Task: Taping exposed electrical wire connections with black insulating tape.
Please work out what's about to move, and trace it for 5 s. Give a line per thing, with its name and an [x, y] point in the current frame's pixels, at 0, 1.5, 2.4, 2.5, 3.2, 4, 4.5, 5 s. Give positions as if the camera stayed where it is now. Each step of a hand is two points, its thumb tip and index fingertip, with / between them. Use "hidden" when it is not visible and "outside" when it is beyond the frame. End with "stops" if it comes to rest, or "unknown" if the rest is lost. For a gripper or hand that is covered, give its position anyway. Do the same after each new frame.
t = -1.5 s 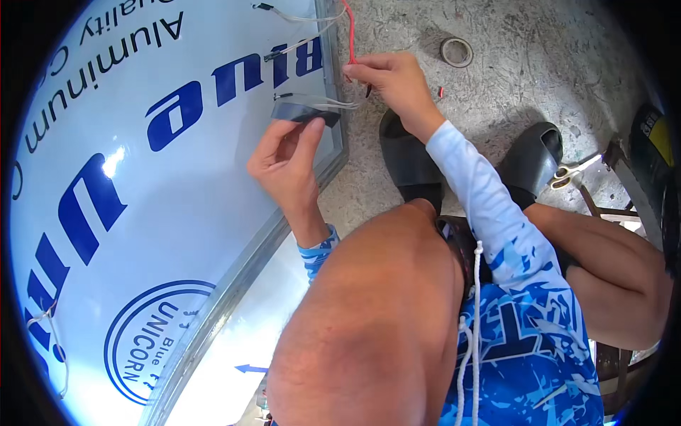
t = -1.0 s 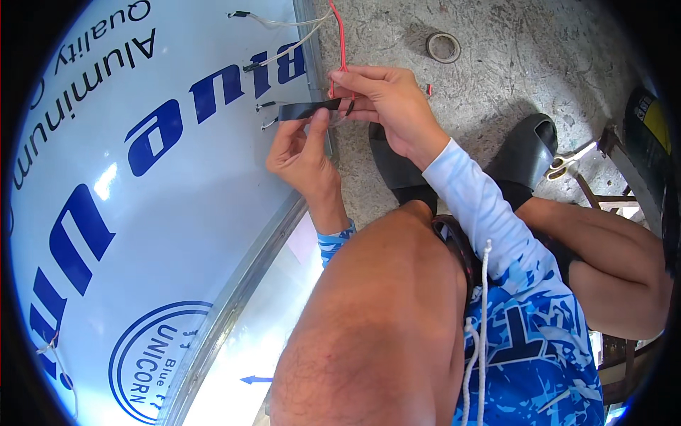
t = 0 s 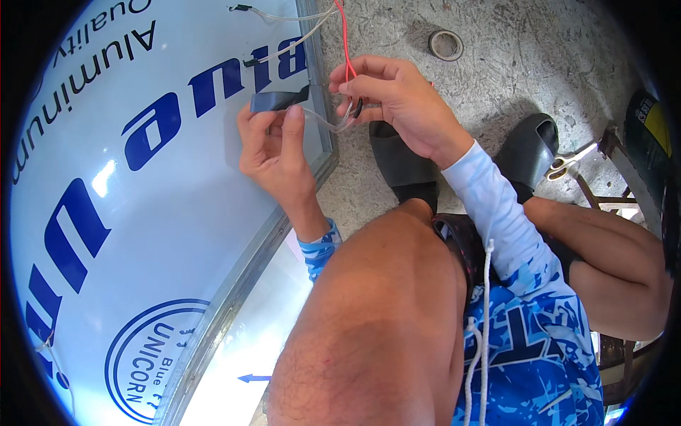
black insulating tape strip: [279, 100] [331, 86] [313, 73] [314, 73] [334, 82] [332, 83] [335, 85] [331, 81]
red and black cable with spliced leads: [347, 55] [357, 51] [370, 44] [371, 46] [367, 50] [365, 47] [366, 54] [350, 42]
left hand: [294, 109]/[287, 108] [326, 88]/[325, 69] [306, 71]/[317, 81] [306, 72]/[319, 83] [330, 81]/[347, 93] [319, 82]/[345, 85] [315, 80]/[348, 85] [310, 77]/[343, 80]
right hand: [344, 84]/[332, 79] [351, 75]/[339, 86] [376, 74]/[364, 64] [377, 73]/[366, 64] [365, 79]/[360, 70] [369, 69]/[362, 66] [381, 73]/[377, 42] [377, 73]/[353, 54]

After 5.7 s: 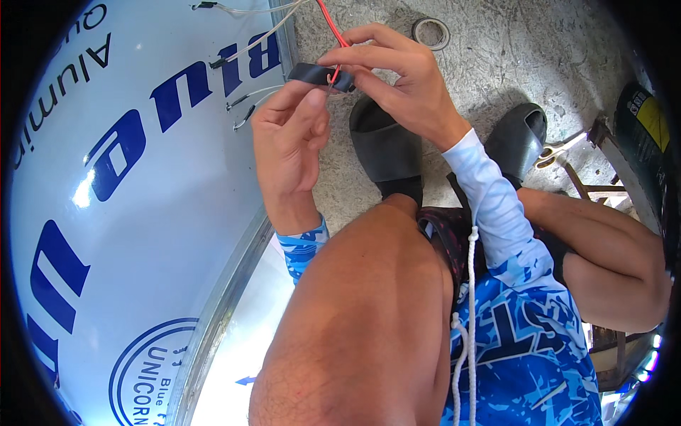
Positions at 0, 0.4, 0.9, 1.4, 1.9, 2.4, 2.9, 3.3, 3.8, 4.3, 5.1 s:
black insulating tape strip: [320, 76] [320, 80] [314, 79] [309, 77] [302, 83] [305, 90] [300, 86] [295, 92] [287, 83] [283, 87] [279, 85]
red and black cable with spliced leads: [339, 38] [341, 41] [338, 42] [337, 43] [329, 44] [327, 44] [325, 35] [325, 41] [326, 36] [321, 37] [309, 37]
left hand: [300, 84]/[325, 78] [320, 80]/[323, 87] [326, 83]/[328, 84] [326, 83]/[327, 82] [310, 85]/[316, 94] [310, 98]/[318, 85] [323, 103]/[326, 91] [319, 103]/[318, 94] [297, 87]/[304, 91] [292, 89]/[300, 96] [286, 88]/[294, 95]
right hand: [358, 71]/[331, 59] [359, 78]/[333, 59] [347, 87]/[334, 64] [336, 86]/[333, 69] [337, 85]/[327, 75] [339, 84]/[325, 76] [338, 76]/[321, 57] [327, 84]/[313, 65] [315, 82]/[315, 64] [311, 79]/[310, 84] [310, 84]/[312, 88]

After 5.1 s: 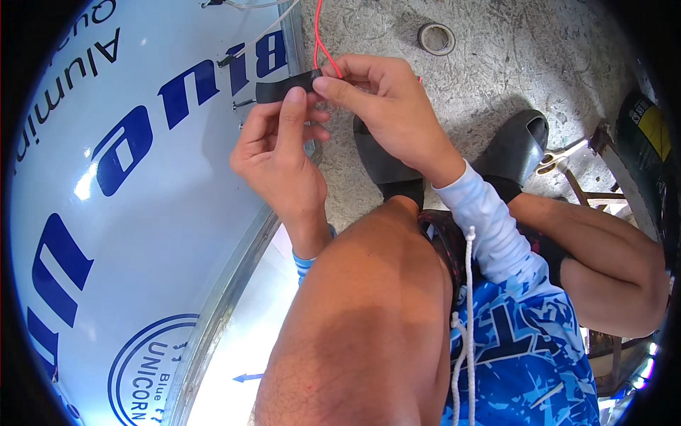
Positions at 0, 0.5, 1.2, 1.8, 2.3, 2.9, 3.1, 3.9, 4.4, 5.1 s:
black insulating tape strip: [286, 86] [287, 87] [280, 77] [283, 88] [285, 100] [305, 86] [302, 85] [329, 66] [330, 75] [309, 83]
red and black cable with spliced leads: [317, 39] [321, 35] [316, 30] [309, 32] [309, 31] [336, 18] [335, 19] [319, 25] [320, 33] [318, 38]
left hand: [293, 89]/[301, 96] [295, 88]/[303, 94] [279, 84]/[288, 87] [288, 88]/[298, 84] [298, 96]/[299, 76] [331, 95]/[316, 66] [329, 95]/[317, 65] [267, 91]/[303, 66] [295, 81]/[295, 62] [274, 80]/[306, 61]
right hand: [317, 86]/[318, 89] [321, 72]/[315, 78] [320, 65]/[306, 61] [317, 72]/[304, 67] [323, 74]/[311, 67] [329, 58]/[327, 59] [334, 52]/[326, 58] [329, 71]/[323, 57] [328, 81]/[323, 67] [328, 82]/[323, 72]

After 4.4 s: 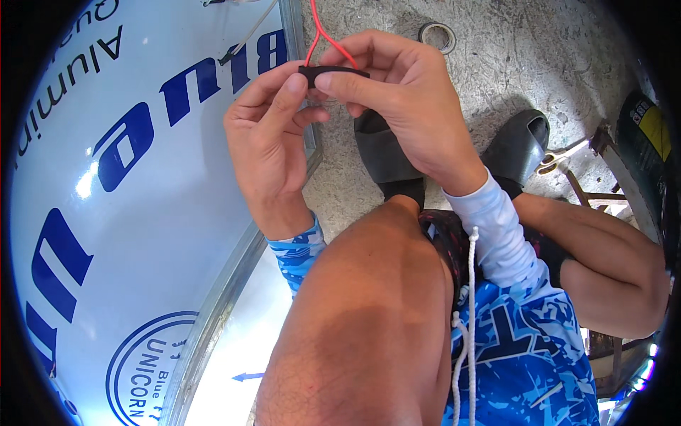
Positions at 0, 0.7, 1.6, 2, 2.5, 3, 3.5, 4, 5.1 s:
black insulating tape strip: [330, 72] [310, 81] [338, 69] [309, 67] [317, 71] [326, 76] [313, 63] [308, 80] [297, 81]
red and black cable with spliced leads: [320, 31] [319, 35] [332, 35] [328, 34] [344, 35] [342, 35] [355, 38] [343, 42] [338, 39]
left hand: [295, 79]/[296, 59] [275, 77]/[306, 59] [303, 72]/[307, 58] [320, 67]/[311, 60] [332, 67]/[314, 58] [314, 71]/[311, 55] [318, 72]/[297, 49] [303, 83]/[276, 66] [293, 84]/[258, 66]
right hand: [328, 78]/[323, 64] [328, 80]/[323, 70] [332, 72]/[330, 57] [340, 63]/[341, 42] [335, 66]/[334, 63] [335, 65]/[330, 61] [322, 77]/[330, 66] [337, 85]/[333, 67] [326, 80]/[326, 88]

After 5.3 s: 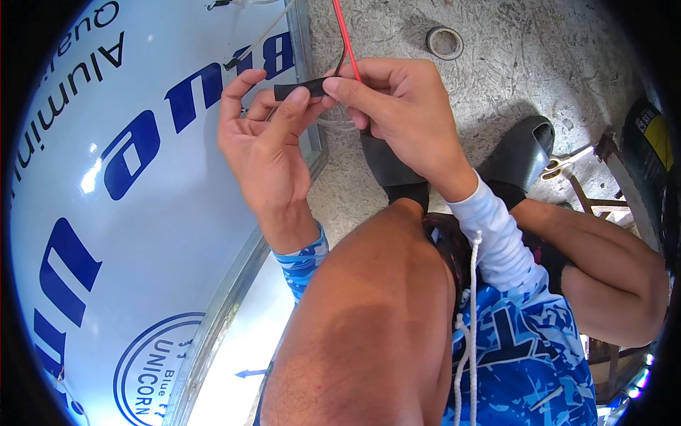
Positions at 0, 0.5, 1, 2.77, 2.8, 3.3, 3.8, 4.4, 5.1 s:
black insulating tape strip: [302, 88] [297, 93] [310, 87] [294, 95] [295, 95] [293, 103] [295, 106] [333, 81] [333, 88]
red and black cable with spliced leads: [347, 45] [348, 43] [355, 39] [340, 37] [340, 36] [342, 37] [324, 38] [356, 28] [343, 39]
left hand: [301, 91]/[265, 71] [298, 97]/[258, 67] [306, 96]/[263, 67] [288, 100]/[241, 75] [291, 100]/[243, 75] [297, 110]/[233, 87] [306, 117]/[234, 105] [339, 87]/[285, 73] [326, 104]/[302, 67]
right hand: [335, 84]/[332, 92] [328, 89]/[322, 86] [336, 90]/[332, 85] [327, 90]/[322, 85] [326, 89]/[322, 83] [330, 86]/[328, 82] [318, 92]/[313, 84] [352, 71]/[328, 70] [335, 99]/[327, 73]

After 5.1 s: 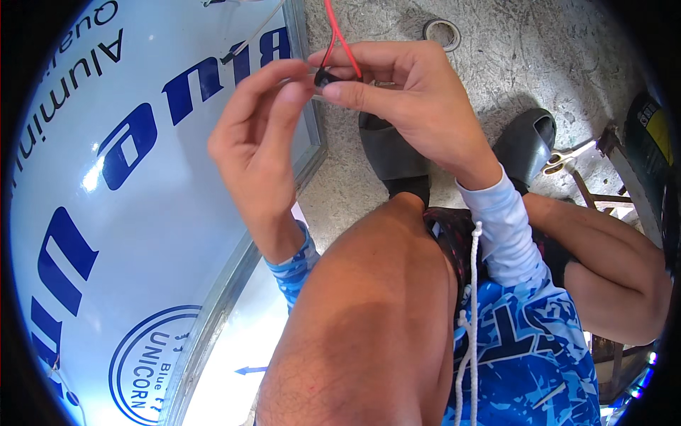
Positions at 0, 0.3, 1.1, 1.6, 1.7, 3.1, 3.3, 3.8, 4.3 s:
black insulating tape strip: [326, 78] [334, 86] [316, 77] [330, 56] [332, 54] [302, 66] [308, 68] [299, 76] [308, 72]
red and black cable with spliced leads: [335, 30] [330, 44] [332, 55] [346, 38] [350, 35] [348, 32] [351, 29] [340, 25] [321, 25]
left hand: [319, 93]/[295, 58] [310, 85]/[301, 64] [296, 75]/[293, 65] [310, 61]/[308, 55] [316, 62]/[314, 54] [288, 55]/[286, 65] [290, 60]/[288, 69] [302, 73]/[298, 68] [267, 81]/[307, 63]
right hand: [328, 88]/[321, 63] [335, 96]/[330, 71] [327, 80]/[330, 76] [334, 66]/[338, 62] [336, 64]/[338, 60] [321, 72]/[321, 64] [323, 71]/[326, 65] [317, 80]/[321, 69] [324, 63]/[318, 65]

